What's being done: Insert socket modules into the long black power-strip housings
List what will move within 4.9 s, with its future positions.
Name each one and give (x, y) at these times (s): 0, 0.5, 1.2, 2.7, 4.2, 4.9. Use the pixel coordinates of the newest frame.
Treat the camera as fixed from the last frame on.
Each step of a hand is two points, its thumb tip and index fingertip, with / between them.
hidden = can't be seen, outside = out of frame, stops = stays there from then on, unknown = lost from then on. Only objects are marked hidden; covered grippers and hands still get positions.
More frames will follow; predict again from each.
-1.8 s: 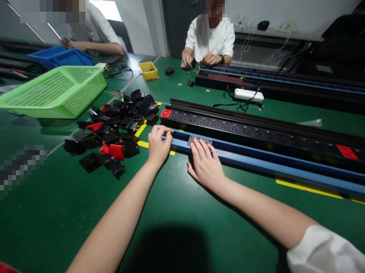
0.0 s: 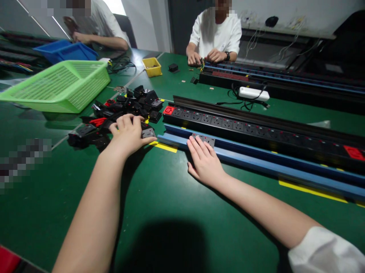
black socket module: (148, 134) (149, 134) (151, 127) (157, 125) (158, 132) (159, 132)
left hand: (155, 138)/(142, 119) (149, 143)/(145, 128) (156, 133)/(152, 123) (161, 124)/(153, 122) (156, 125)/(157, 124) (156, 124)/(159, 124)
right hand: (190, 163)/(188, 142) (189, 163)/(188, 142) (190, 164)/(188, 141) (195, 153)/(188, 141) stops

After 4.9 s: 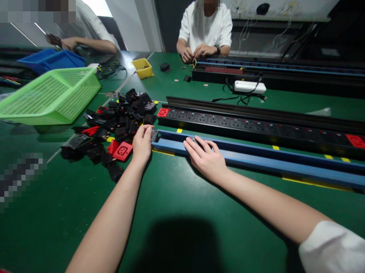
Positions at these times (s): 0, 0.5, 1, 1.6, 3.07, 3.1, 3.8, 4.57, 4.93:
black socket module: (155, 136) (156, 136) (158, 137) (159, 137) (179, 141) (179, 141) (180, 141) (192, 143) (192, 143)
black socket module: hidden hidden hidden hidden hidden hidden (206, 144) (218, 148) (218, 148)
black socket module: hidden hidden hidden hidden hidden hidden (193, 142) (205, 145) (205, 145)
left hand: (150, 128)/(154, 128) (152, 130)/(156, 125) (154, 132)/(156, 125) (154, 132)/(156, 126) (183, 154)/(174, 137) (183, 154)/(175, 136) (179, 151)/(173, 132) (158, 131)/(161, 134) (148, 133)/(144, 135)
right hand: (193, 155)/(183, 144) (193, 154)/(184, 144) (193, 154)/(184, 144) (193, 154)/(184, 143) (192, 155)/(184, 144) (192, 155)/(183, 144) (185, 163)/(180, 146) (192, 162)/(188, 146) (187, 167)/(181, 147)

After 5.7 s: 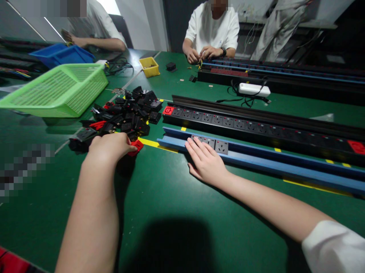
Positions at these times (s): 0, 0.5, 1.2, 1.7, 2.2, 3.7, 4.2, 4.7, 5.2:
red socket module: (136, 147) (139, 147) (157, 123) (150, 125) (154, 131) (159, 133) (159, 133) (166, 135) (186, 140)
left hand: (135, 149)/(128, 149) (143, 145)/(133, 145) (156, 121)/(154, 122) (146, 121)/(152, 117) (152, 126)/(159, 128) (159, 128)/(160, 123) (158, 129)/(160, 123) (167, 131)/(163, 127) (185, 140)/(185, 138)

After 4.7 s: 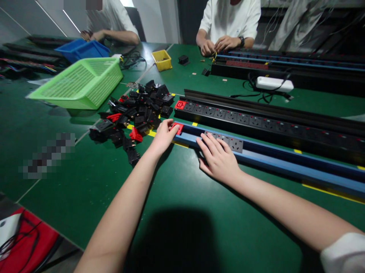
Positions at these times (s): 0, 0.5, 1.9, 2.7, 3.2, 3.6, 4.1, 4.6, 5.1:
red socket module: (178, 129) (200, 135) (205, 134) stops
left hand: (178, 126)/(175, 121) (196, 135)/(196, 134) (140, 139)/(121, 132) (157, 125)/(150, 114) (162, 123)/(159, 117) (163, 125)/(164, 125) (163, 125)/(170, 124) (153, 122)/(166, 131) (141, 122)/(153, 123)

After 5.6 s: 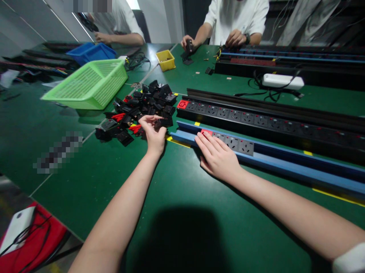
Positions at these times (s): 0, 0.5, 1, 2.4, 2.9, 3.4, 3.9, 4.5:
black socket module: (161, 124) (171, 122) (167, 120) (172, 125) (174, 126) (175, 127) (179, 128) (180, 128)
left hand: (164, 127)/(154, 117) (175, 123)/(168, 113) (168, 119)/(162, 114) (170, 119)/(171, 115) (172, 122)/(174, 118) (175, 125)/(174, 118) (178, 128)/(179, 120) (179, 127)/(173, 129)

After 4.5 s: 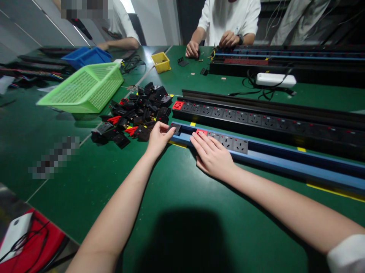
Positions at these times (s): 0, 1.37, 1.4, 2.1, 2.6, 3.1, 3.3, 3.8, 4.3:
black socket module: (214, 137) (214, 137) (214, 137) (214, 137) (219, 140) (228, 142) (228, 142) (236, 145) (235, 144)
red socket module: (201, 133) (201, 133) (201, 133) (201, 133) (206, 136) (215, 138) (215, 138) (222, 141) (222, 140)
black socket module: (176, 129) (189, 133) (189, 133) (192, 132) (194, 134) (203, 136) (203, 136) hidden hidden
black socket module: (241, 146) (241, 146) (241, 146) (241, 146) (247, 147) (258, 150) (258, 150) (266, 152) (266, 152)
black socket module: (227, 142) (227, 142) (227, 142) (227, 142) (232, 143) (242, 145) (242, 146) (250, 148) (250, 148)
left hand: (175, 128)/(168, 130) (188, 145)/(187, 128) (188, 144)/(187, 128) (188, 144)/(184, 128) (188, 144)/(179, 124) (188, 143)/(179, 124) (188, 144)/(179, 124) (188, 144)/(180, 125) (173, 127)/(170, 119)

